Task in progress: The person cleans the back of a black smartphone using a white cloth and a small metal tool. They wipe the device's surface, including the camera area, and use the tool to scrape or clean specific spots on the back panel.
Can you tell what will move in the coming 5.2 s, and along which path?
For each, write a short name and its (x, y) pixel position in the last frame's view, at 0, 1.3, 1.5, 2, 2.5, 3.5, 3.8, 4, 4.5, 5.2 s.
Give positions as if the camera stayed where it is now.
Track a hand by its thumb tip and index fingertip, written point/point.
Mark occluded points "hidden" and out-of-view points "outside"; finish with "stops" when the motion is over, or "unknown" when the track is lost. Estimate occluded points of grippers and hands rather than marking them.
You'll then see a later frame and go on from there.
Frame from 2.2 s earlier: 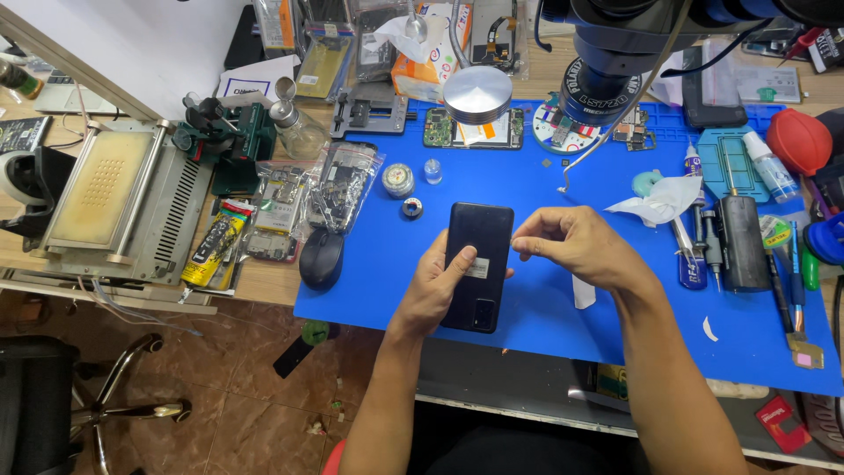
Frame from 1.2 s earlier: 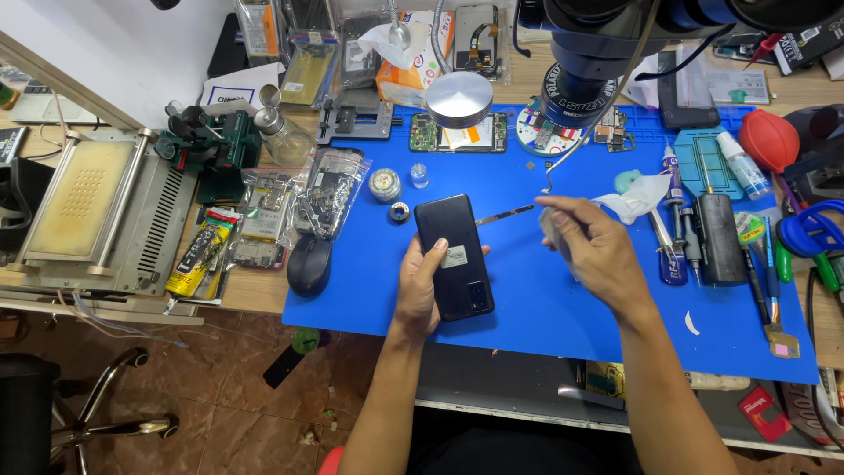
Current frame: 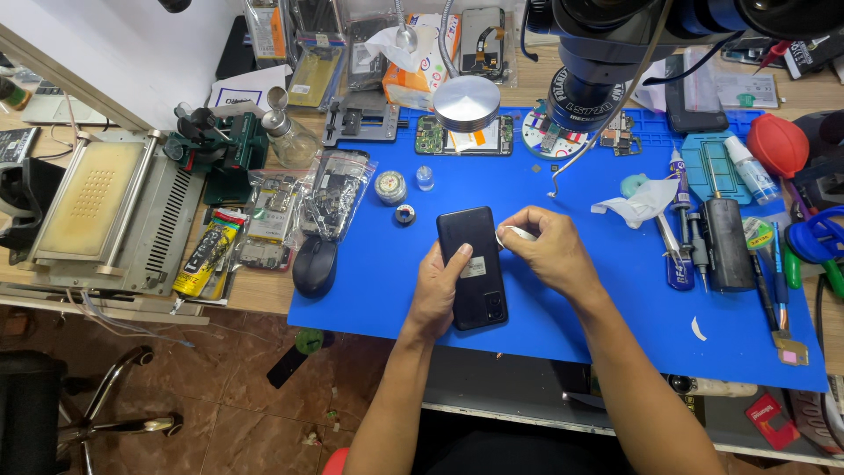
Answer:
white plastic pry strip: (518, 236) (523, 250) (528, 251) (520, 255) (517, 254) (519, 266) (541, 226) (522, 239) (515, 241) (517, 249)
left hand: (471, 243)/(477, 237) (477, 241)/(485, 238) (482, 243)/(491, 237) (476, 245)/(485, 247) (467, 235)/(473, 236) (470, 240)/(473, 243) (460, 229)/(463, 228) (462, 229)/(465, 227) (464, 234)/(469, 230) (471, 241)/(477, 237)
right hand: (498, 230)/(503, 225) (503, 236)/(508, 243) (507, 233)/(512, 239) (501, 241)/(505, 253) (499, 238)/(496, 239) (493, 259)/(495, 261) (521, 212)/(518, 226) (504, 234)/(503, 235) stops

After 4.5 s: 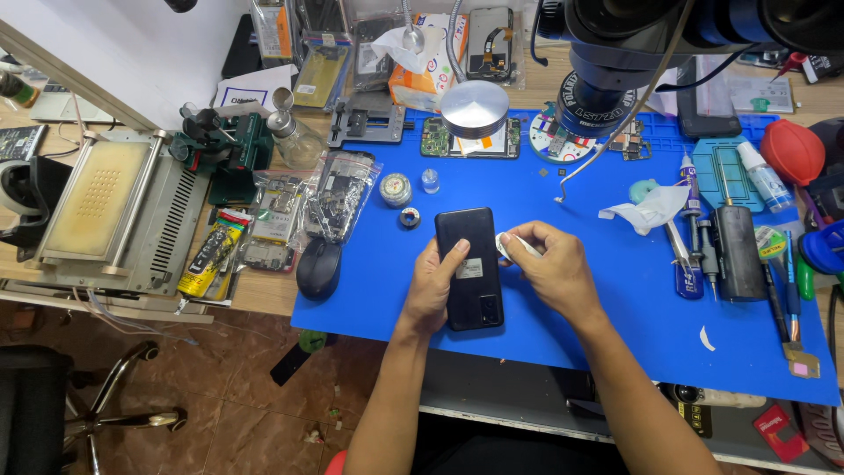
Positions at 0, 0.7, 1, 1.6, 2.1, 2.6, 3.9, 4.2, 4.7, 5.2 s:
white plastic pry strip: (521, 247) (525, 251) (524, 253) (519, 252) (524, 280) (517, 264) (526, 278) (530, 277) (516, 264) (524, 265)
left hand: (469, 239)/(474, 234) (476, 245)/(482, 242) (482, 247)/(485, 250) (477, 245)/(478, 238) (471, 246)/(444, 201) (472, 247)/(444, 202) (467, 253)/(443, 209) (470, 254)/(447, 209) (484, 224)/(476, 210) (483, 224)/(478, 212)
right hand: (503, 238)/(502, 241) (508, 239)/(508, 243) (508, 238)/(506, 244) (504, 236)/(503, 242) (498, 240)/(504, 248) (498, 239)/(502, 247) (522, 262)/(514, 265) (544, 232)/(537, 222) (501, 242)/(501, 247) (501, 235)/(500, 240)

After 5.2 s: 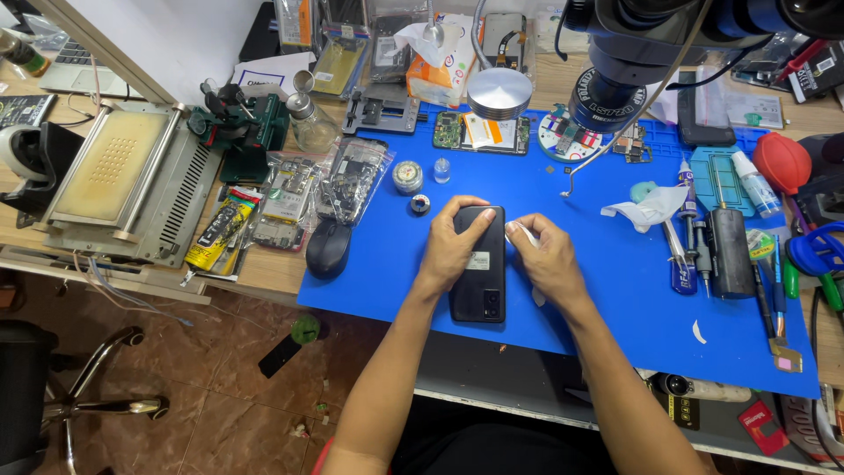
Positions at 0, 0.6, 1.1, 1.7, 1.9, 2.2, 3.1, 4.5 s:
white plastic pry strip: (529, 256) (508, 252) (505, 265) (503, 272) (502, 273) hidden hidden (502, 283)
right hand: (508, 225)/(507, 231) (506, 243)/(504, 255) (504, 252)/(504, 267) (501, 260)/(506, 273) (502, 263)/(507, 275) (503, 269)/(508, 284) (503, 288)/(511, 305) (503, 268)/(505, 284)

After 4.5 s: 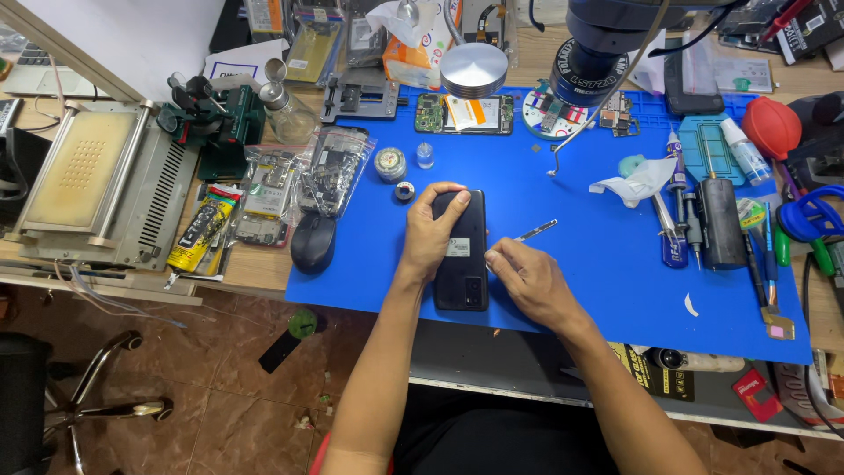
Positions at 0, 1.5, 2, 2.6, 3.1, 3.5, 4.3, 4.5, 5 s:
black smartphone: (459, 249) (458, 247) (459, 214) (449, 203) (432, 204) (427, 207) (426, 203) (428, 214) (429, 222)
white plastic pry strip: (491, 268) (494, 306) (524, 261) (521, 244) (501, 246) (493, 251) (499, 293) stops
left hand: (484, 195)/(480, 188) (463, 187)/(459, 182) (443, 184)/(451, 169) (467, 195)/(478, 182) (455, 194)/(467, 180) (446, 193)/(457, 182) (411, 204)/(439, 165) (413, 209)/(439, 177) (425, 214)/(435, 182)
right hand: (490, 253)/(494, 269) (490, 294)/(500, 309) (517, 239)/(517, 259) (502, 231)/(498, 247) (497, 224)/(489, 241) (492, 225)/(484, 242) (485, 241)/(478, 260) (486, 247)/(480, 263) (487, 251)/(486, 275)

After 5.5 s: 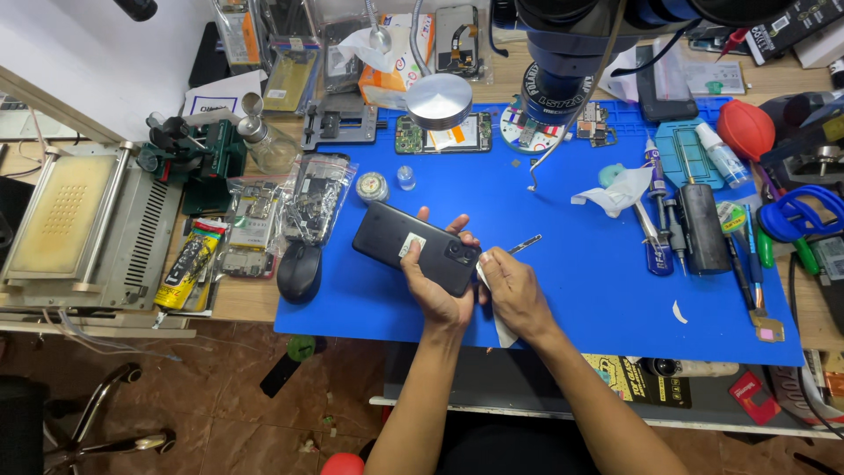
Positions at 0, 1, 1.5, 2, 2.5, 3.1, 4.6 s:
black smartphone: (417, 248) (403, 252) (341, 261) (379, 240) (397, 239) (397, 239) (390, 250)
white plastic pry strip: (497, 309) (485, 326) (439, 320) (462, 318) (479, 324) (483, 323) (471, 320)
small clear dropper bottle: (406, 177) (406, 177) (406, 177) (470, 256) (486, 260) (487, 259) (486, 228)
left hand: (413, 242)/(424, 209) (393, 249)/(404, 214) (337, 255)/(342, 218) (371, 234)/(387, 201) (390, 233)/(407, 199) (393, 234)/(409, 200) (384, 248)/(395, 207)
right hand: (484, 254)/(478, 282) (460, 276)/(469, 300) (405, 191)/(410, 157) (475, 256)/(461, 242) (489, 261)/(475, 255) (491, 260)/(475, 255) (457, 279)/(453, 308)

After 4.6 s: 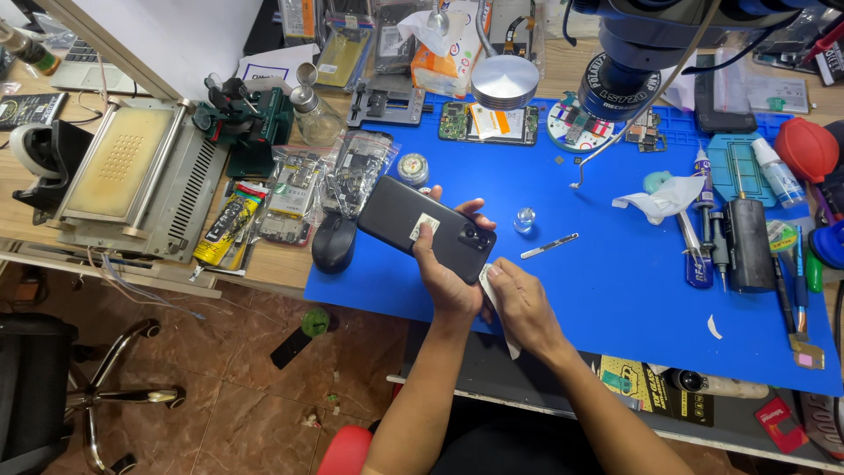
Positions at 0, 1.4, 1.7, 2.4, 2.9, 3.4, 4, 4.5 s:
black smartphone: (427, 230) (420, 236) (420, 234) (423, 237) (423, 236) (427, 243) (420, 238) (415, 242)
left hand: (423, 226)/(436, 188) (412, 229)/(426, 196) (412, 227)/(425, 196) (416, 224)/(428, 196) (417, 222)/(429, 197) (422, 231)/(438, 203) (411, 228)/(440, 203) (412, 233)/(422, 203)
right hand: (490, 267)/(482, 295) (490, 251)/(479, 276) (484, 262)/(480, 283) (491, 259)/(485, 283) (490, 258)/(486, 284) (505, 249)/(494, 274) (490, 252)/(479, 275) (481, 264)/(475, 285)

